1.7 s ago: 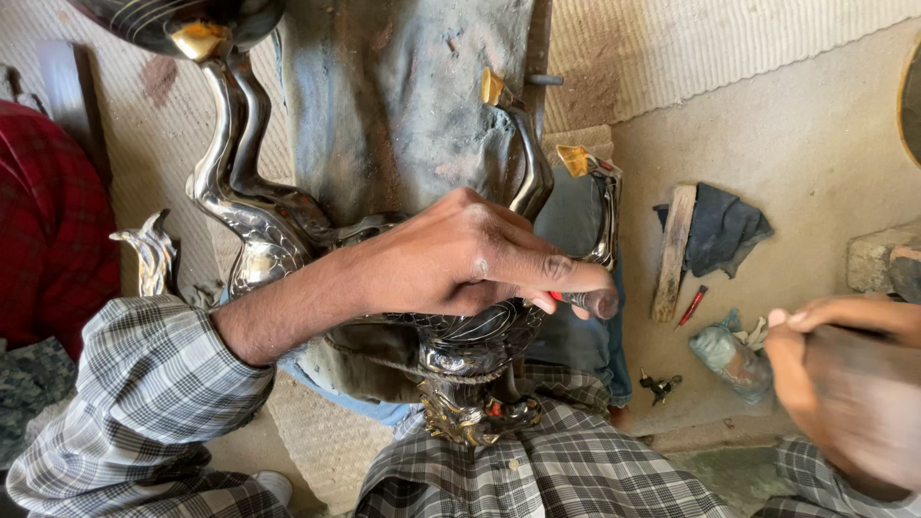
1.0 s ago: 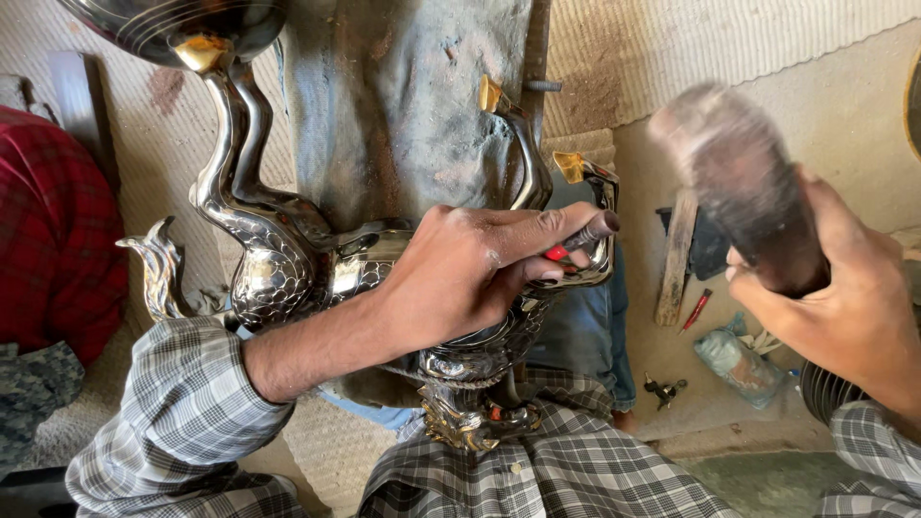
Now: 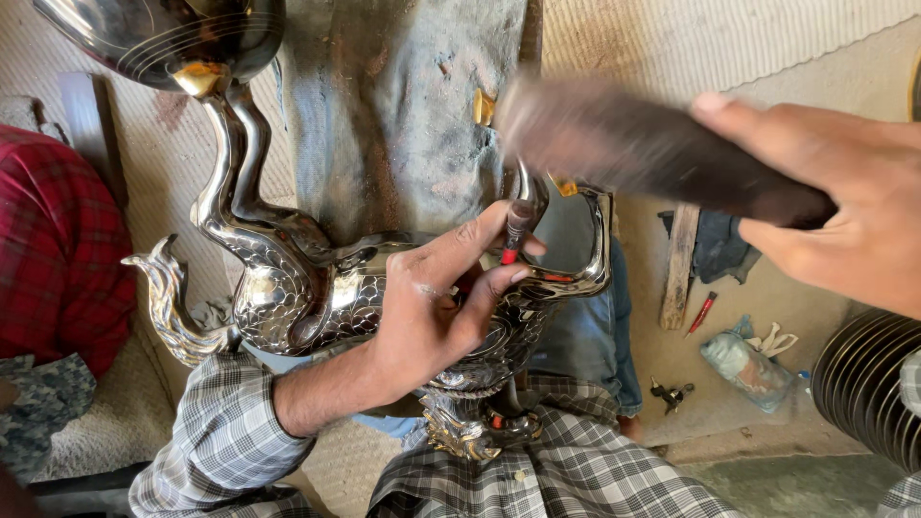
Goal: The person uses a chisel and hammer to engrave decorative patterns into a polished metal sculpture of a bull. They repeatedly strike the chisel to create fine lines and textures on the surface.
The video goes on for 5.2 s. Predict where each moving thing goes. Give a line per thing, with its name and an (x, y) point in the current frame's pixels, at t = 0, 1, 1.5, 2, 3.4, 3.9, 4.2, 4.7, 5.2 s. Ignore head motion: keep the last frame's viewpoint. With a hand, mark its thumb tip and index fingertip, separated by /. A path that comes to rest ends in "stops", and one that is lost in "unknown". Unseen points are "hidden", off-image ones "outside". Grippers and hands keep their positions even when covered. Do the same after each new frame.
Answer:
chisel with red-taped grip: (512, 245) (496, 243) (482, 235) (490, 244) (570, 304) (561, 308) (566, 291) (572, 255) (518, 225)
dark wooden mallet stick: (662, 152) (660, 175) (718, 81) (650, 161) outside (889, 378) (718, 282) (740, 208) (795, 128)
left hand: (512, 272)/(518, 202) (510, 259)/(490, 203) (496, 253)/(475, 198) (499, 259)/(487, 206) (508, 283)/(608, 285) (503, 298)/(596, 290) (509, 279)/(604, 270) (511, 273)/(599, 218) (523, 249)/(523, 186)
right hand: (739, 208)/(697, 103) (762, 208)/(706, 127) (797, 167)/(767, 28) (764, 160)/(641, 100) (866, 346)/(888, 351) (804, 349)/(803, 331) (791, 324)/(800, 286) (756, 262)/(791, 180) (797, 202)/(859, 101)

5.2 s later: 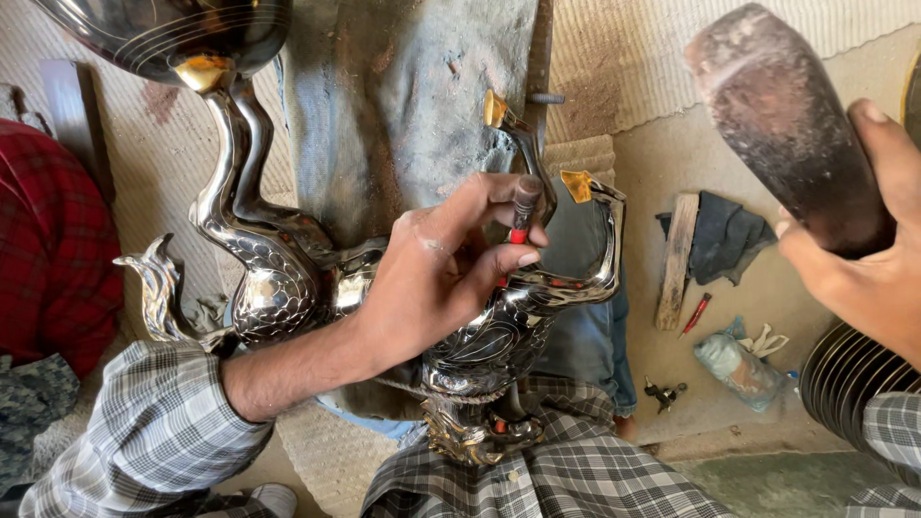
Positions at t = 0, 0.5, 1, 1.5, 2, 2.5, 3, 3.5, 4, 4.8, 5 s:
chisel with red-taped grip: (520, 227) (512, 230) (547, 281) (577, 323) (569, 328) (579, 338) (578, 363) (570, 393) (584, 348) (585, 364) (576, 343)
dark wooden mallet stick: (794, 137) (687, 164) (738, 301) (724, 332) (762, 414) (722, 327) (644, 350) (706, 468) (697, 351) (757, 360) (757, 322)
left hand: (524, 252)/(526, 187) (517, 255)/(509, 194) (543, 298)/(562, 258) (554, 320)/(610, 311) (547, 328)/(601, 323) (543, 339)/(614, 332) (539, 349)/(617, 366) (532, 371)/(612, 400) (546, 342)/(620, 340) (520, 347)/(614, 358) (521, 333)/(606, 331)
right hand: (795, 211)/(859, 112) (767, 212)/(739, 120) (623, 308)/(657, 298) (622, 358)/(646, 359) (700, 380)/(813, 403) (652, 365)/(731, 343) (622, 369)/(690, 366) (626, 381)/(668, 393) (640, 356)/(717, 364) (663, 354)/(732, 359) (676, 354)/(760, 342)

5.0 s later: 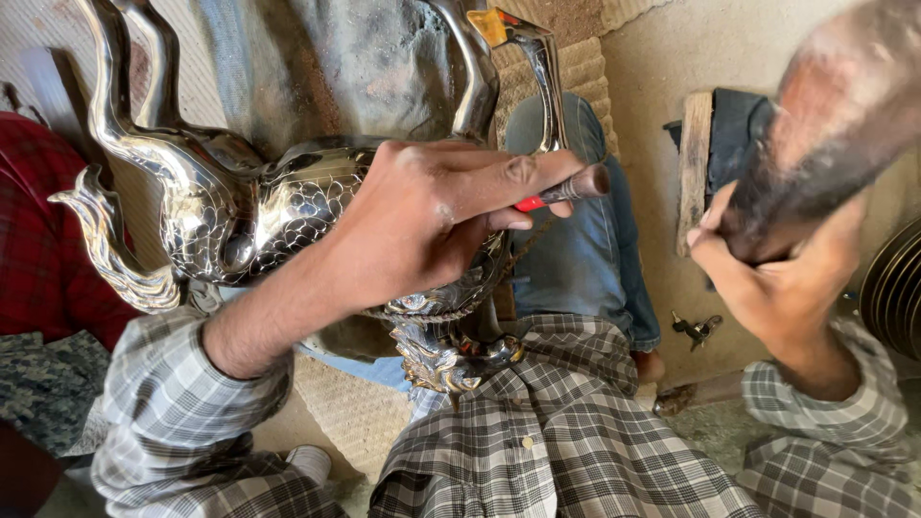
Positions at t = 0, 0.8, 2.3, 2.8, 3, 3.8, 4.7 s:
chisel with red-taped grip: (547, 197) (444, 194) (569, 238) (575, 225) (576, 244) (565, 215) (521, 186)
dark wooden mallet stick: (813, 144) (609, 50) (702, 253) (775, 324) (827, 316) (885, 289) (720, 157)
left hand: (484, 207)/(575, 159) (466, 205)/(437, 158) (524, 230)/(611, 212) (554, 231)/(653, 207) (541, 250)/(636, 234) (508, 222)/(597, 167) (499, 202)/(537, 130)
right hand: (708, 228)/(818, 163) (755, 122)/(647, 76) (714, 303)/(817, 292) (696, 289)/(815, 306) (719, 291)/(854, 286) (778, 268)/outside (758, 223)/(797, 134)

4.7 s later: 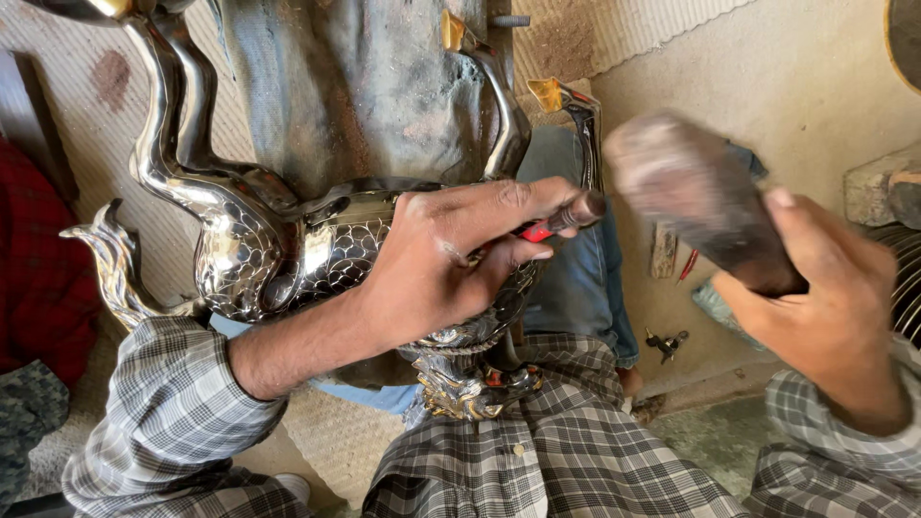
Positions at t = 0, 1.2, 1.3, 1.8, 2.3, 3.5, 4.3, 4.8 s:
chisel with red-taped grip: (550, 226) (587, 259) (588, 263) (583, 273) (581, 288) (518, 212) (464, 212) (565, 222)
dark wooden mallet stick: (708, 204) (740, 266) (830, 283) (757, 280) (822, 375) (716, 115) (631, 123) (822, 219)
left hand: (522, 236)/(575, 181) (528, 264)/(634, 234) (535, 264)/(644, 240) (539, 271)/(635, 259) (541, 285)/(635, 285) (495, 233)/(520, 162) (482, 228)/(446, 181) (563, 241)/(621, 191)
right hand: (732, 261)/(782, 198) (713, 295)/(755, 270) (709, 286)/(749, 261) (710, 286)/(805, 273) (730, 298)/(775, 305) (761, 188)/(732, 137) (752, 139)/(655, 67) (716, 306)/(810, 215)

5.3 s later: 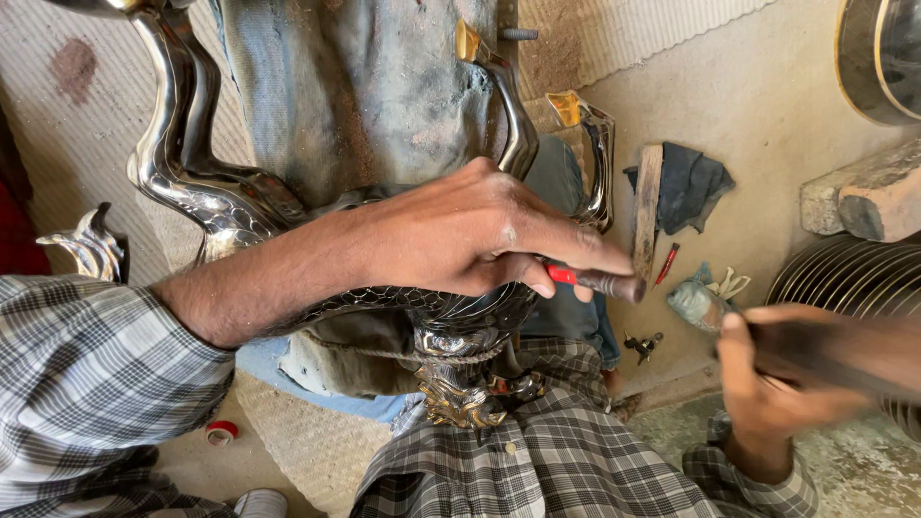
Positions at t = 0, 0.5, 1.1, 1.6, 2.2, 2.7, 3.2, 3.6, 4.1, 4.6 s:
chisel with red-taped grip: (578, 278) (584, 303) (598, 283) (587, 294) (603, 253) (584, 289) (580, 294) (577, 300) (578, 296) (429, 332)
dark wooden mallet stick: (835, 357) (773, 379) (800, 344) (757, 373) (778, 312) (797, 385) (786, 377) (731, 372) (686, 318) (598, 306)
left hand: (549, 290)/(633, 256) (535, 287)/(648, 302) (561, 293)/(660, 287) (550, 304)/(640, 301) (576, 288)/(640, 239) (531, 281)/(635, 288) (529, 276)/(638, 292) (536, 296)/(629, 299) (527, 284)/(628, 293) (428, 341)/(440, 313)
right hand: (729, 326)/(790, 336) (695, 334)/(741, 324) (690, 323)/(824, 325) (731, 371)/(760, 325) (698, 305)/(757, 289) (706, 333)/(760, 327) (698, 324)/(758, 342) (679, 332)/(754, 330) (687, 313)/(752, 313) (594, 292)/(598, 276)

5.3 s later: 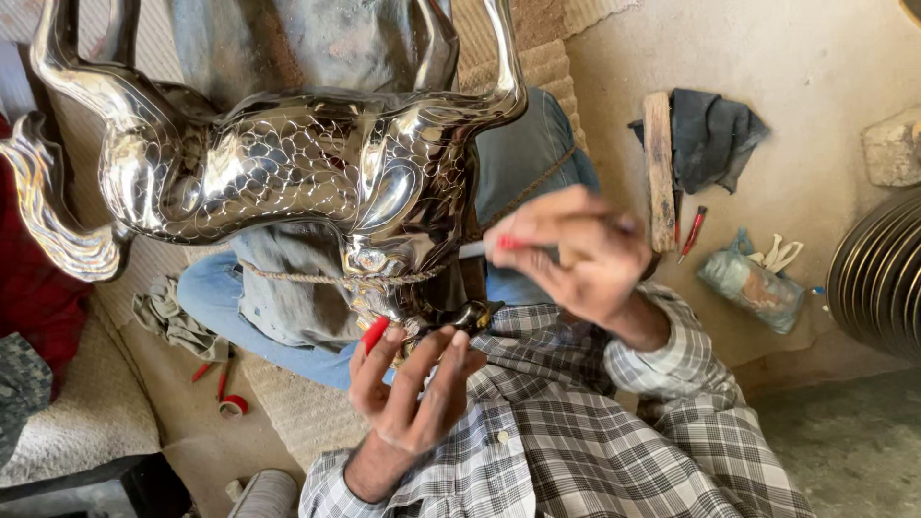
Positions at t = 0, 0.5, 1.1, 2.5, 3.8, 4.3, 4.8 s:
chisel with red-taped grip: (521, 245) (540, 212) (536, 221) (540, 217) (443, 219) (510, 227) (515, 241)
dark wooden mallet stick: (596, 284) (581, 315) (581, 315) (581, 315) (595, 297) (743, 246) (764, 364)
left hand: (484, 351)/(463, 331) (478, 339)/(462, 318) (481, 337)/(465, 318) (486, 335)/(466, 315) (453, 234)/(448, 193) (490, 242)/(541, 216) (469, 240)/(557, 229)
right hand: (501, 265)/(511, 246) (479, 218)/(493, 219) (470, 232)/(482, 230) (477, 237)/(495, 237) (622, 293)/(615, 260) (646, 324)/(676, 271) (672, 340)/(776, 319)

